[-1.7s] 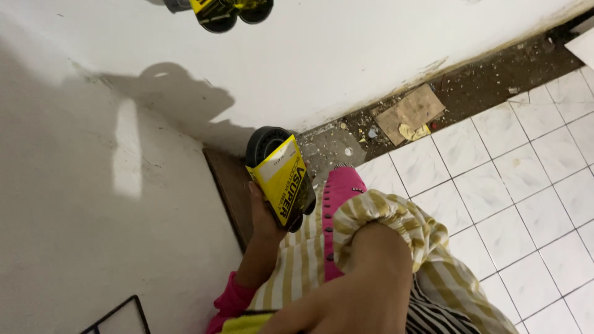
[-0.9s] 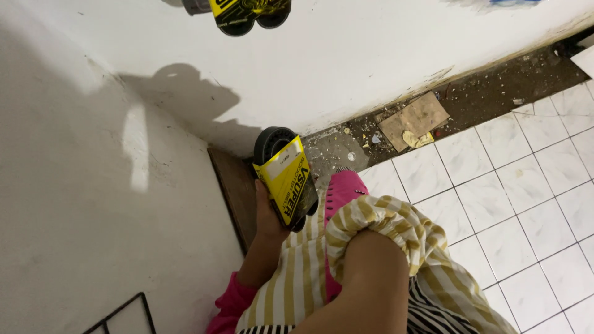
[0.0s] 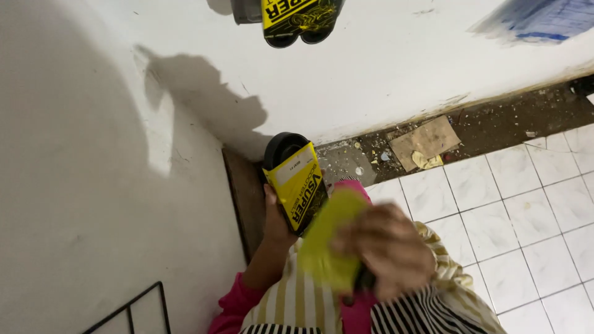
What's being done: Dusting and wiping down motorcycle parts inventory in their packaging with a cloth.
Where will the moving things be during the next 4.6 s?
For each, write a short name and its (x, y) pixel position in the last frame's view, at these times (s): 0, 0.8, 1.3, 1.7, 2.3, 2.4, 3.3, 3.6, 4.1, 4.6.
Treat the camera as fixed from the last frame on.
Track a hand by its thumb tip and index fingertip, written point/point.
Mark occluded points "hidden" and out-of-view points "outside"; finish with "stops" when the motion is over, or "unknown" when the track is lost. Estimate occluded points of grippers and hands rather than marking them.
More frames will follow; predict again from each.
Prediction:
scooter belt in yellow and black sleeve: (295, 182) (300, 175) (296, 170) (294, 167) (288, 167) (287, 166) (278, 167) (289, 166) stops
yellow-green cloth with black backing: (333, 241) (317, 184) (313, 188) (314, 179) (328, 183) (325, 192) (321, 199) (340, 173) (334, 174) (330, 176)
left hand: (265, 183)/(302, 167) (270, 192)/(290, 180) (254, 187)/(288, 168) (266, 188)/(291, 177) (266, 188)/(287, 182) (265, 184)/(292, 176) (258, 190)/(284, 168) (292, 200)/(295, 184) (289, 201)/(291, 187) (282, 201)/(293, 186)
right hand: (368, 280)/(343, 251) (323, 214)/(306, 196) (316, 209)/(303, 202) (324, 196)/(310, 185) (333, 202)/(322, 189) (334, 214)/(320, 200) (325, 228)/(314, 212) (345, 189)/(330, 177) (337, 201)/(323, 182) (327, 209)/(324, 180)

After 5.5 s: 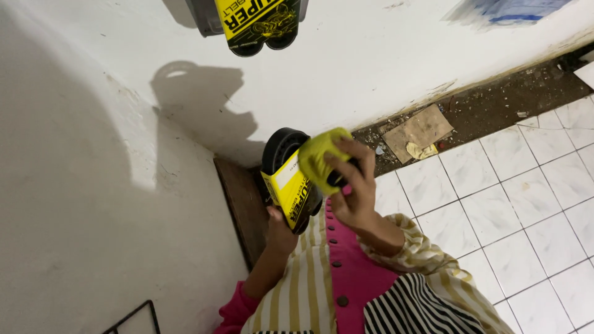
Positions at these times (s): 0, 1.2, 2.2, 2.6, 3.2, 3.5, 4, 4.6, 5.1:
scooter belt in yellow and black sleeve: (290, 181) (297, 174) (301, 169) (300, 167) (298, 172) (297, 176) (293, 170) (288, 173) (280, 172)
yellow-green cloth with black backing: (326, 161) (300, 203) (304, 192) (304, 193) (305, 201) (322, 176) (310, 192) (302, 220) (305, 224)
left hand: (283, 206)/(284, 193) (282, 219)/(289, 196) (287, 214)/(297, 190) (285, 210)/(297, 192) (287, 205)/(302, 193) (289, 204)/(305, 194) (287, 202)/(306, 197) (279, 202)/(304, 201) (291, 209)/(297, 200)
right hand: (333, 184)/(318, 161) (289, 227)/(288, 225) (297, 227)/(294, 217) (299, 218)/(298, 213) (302, 227)/(300, 220) (322, 212)/(316, 189) (305, 218)/(303, 210) (296, 245)/(296, 238) (308, 248)/(300, 241)

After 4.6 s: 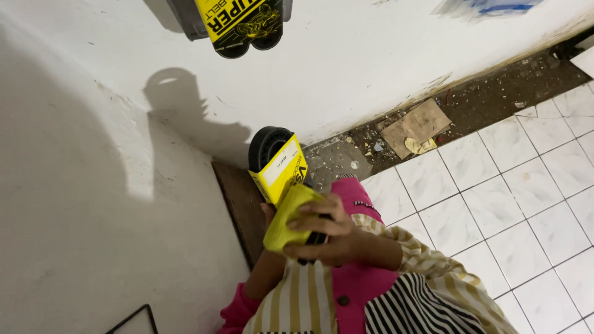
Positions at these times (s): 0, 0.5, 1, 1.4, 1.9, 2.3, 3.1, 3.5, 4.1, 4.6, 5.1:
scooter belt in yellow and black sleeve: (281, 173) (273, 172) (266, 175) (259, 174) (257, 176) (253, 178) (280, 178) (294, 191) (300, 192) (263, 174) (296, 190)
yellow-green cloth with black backing: (293, 219) (295, 223) (297, 229) (301, 203) (303, 208) (319, 182) (320, 213) (327, 171) (332, 171) (306, 222) (326, 168)
left hand: (272, 202)/(299, 199) (285, 208)/(292, 199) (254, 205)/(293, 187) (253, 195)/(274, 186) (254, 204)/(270, 186) (244, 205)/(260, 179) (271, 191)/(266, 172) (280, 196)/(277, 173) (286, 193)/(281, 173) (252, 186)/(256, 171) (284, 193)/(278, 174)
right hand: (288, 244)/(287, 237) (298, 246)/(291, 240) (309, 251)/(292, 250) (313, 222)/(297, 218) (321, 228)/(300, 226) (327, 194)/(314, 189) (328, 236)/(316, 229) (342, 214)/(318, 184) (345, 213)/(327, 178) (324, 247)/(301, 241) (347, 181)/(323, 168)

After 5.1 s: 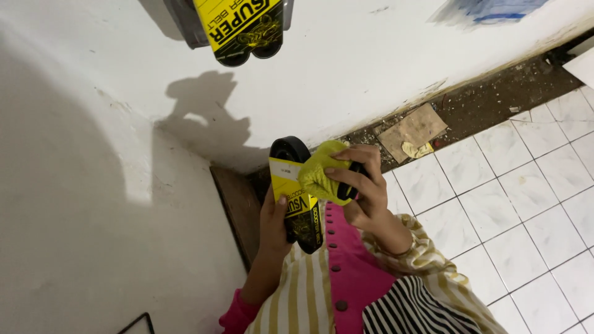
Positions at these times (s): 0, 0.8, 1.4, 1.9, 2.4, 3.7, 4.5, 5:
scooter belt in yellow and black sleeve: (296, 193) (296, 190) (293, 187) (265, 178) (284, 190) (316, 221) (333, 241) (285, 190)
yellow-green cloth with black backing: (327, 173) (329, 173) (327, 174) (314, 207) (316, 168) (347, 172) (335, 186) (352, 160)
left hand: (284, 196)/(278, 177) (284, 192)/(277, 173) (282, 191)/(276, 173) (257, 184)/(257, 172) (272, 194)/(265, 176) (304, 225)/(305, 197) (321, 242)/(324, 214) (276, 196)/(279, 175)
right hand: (348, 185)/(324, 173) (346, 181)/(329, 170) (344, 179)/(327, 171) (336, 216)/(309, 212) (329, 182)/(314, 168) (352, 167)/(335, 159) (321, 170)/(306, 181) (352, 164)/(357, 132)

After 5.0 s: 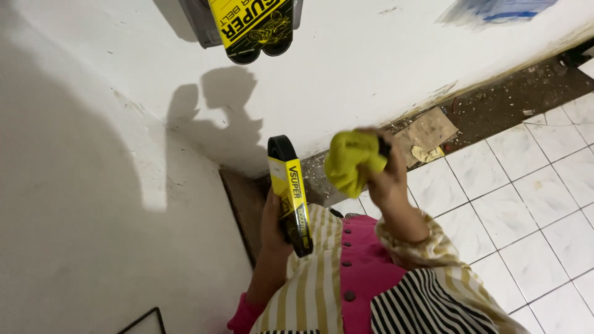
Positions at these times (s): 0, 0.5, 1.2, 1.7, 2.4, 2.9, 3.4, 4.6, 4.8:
scooter belt in yellow and black sleeve: (290, 193) (281, 180) (298, 194) (275, 183) (286, 189) (292, 186) (278, 188) stops
yellow-green cloth with black backing: (354, 161) (315, 224) (325, 190) (311, 231) (322, 192) (321, 200) (332, 230) (326, 190) (306, 230)
left hand: (281, 198)/(284, 178) (278, 196)/(276, 179) (301, 212)/(290, 186) (247, 197)/(295, 175) (264, 206)/(290, 189) (266, 198)/(301, 185) (247, 199)/(279, 169) (259, 226)/(279, 195) (260, 227)/(281, 199)
right hand: (354, 165)/(358, 134) (324, 231)/(309, 215) (322, 197)/(327, 174) (322, 248)/(307, 237) (326, 209)/(316, 188) (324, 216)/(316, 198) (348, 236)/(322, 234) (328, 216)/(317, 207) (320, 246)/(304, 244)

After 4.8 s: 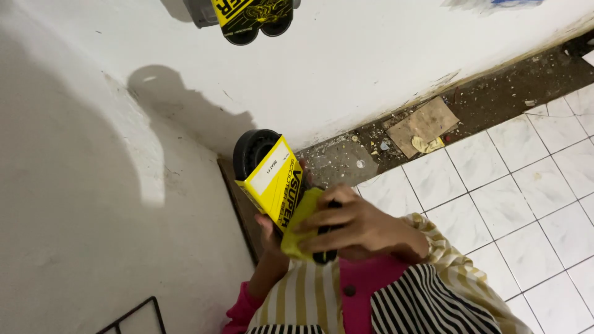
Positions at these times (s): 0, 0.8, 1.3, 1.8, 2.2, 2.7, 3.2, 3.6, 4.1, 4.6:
scooter belt in yellow and black sleeve: (275, 184) (284, 180) (288, 178) (296, 189) (296, 190) (301, 186) (288, 182) (310, 189) (303, 185) (303, 189)
yellow-green cloth with black backing: (306, 225) (301, 227) (298, 221) (316, 190) (315, 191) (314, 203) (320, 188) (346, 156) (339, 163) (337, 167)
left hand: (258, 220)/(280, 191) (271, 214)/(295, 199) (275, 216)/(283, 194) (282, 213)/(290, 190) (293, 216)/(299, 188) (294, 220)/(295, 195) (274, 210)/(289, 188) (302, 213)/(302, 187) (298, 216)/(296, 189) (292, 214)/(296, 189)
right hand: (320, 242)/(304, 239) (322, 246)/(299, 232) (310, 239)/(295, 217) (330, 217)/(316, 186) (333, 219)/(319, 189) (329, 224)/(320, 194) (322, 194)/(323, 169) (348, 154)/(356, 130) (343, 171)/(347, 146) (337, 176)/(341, 146)

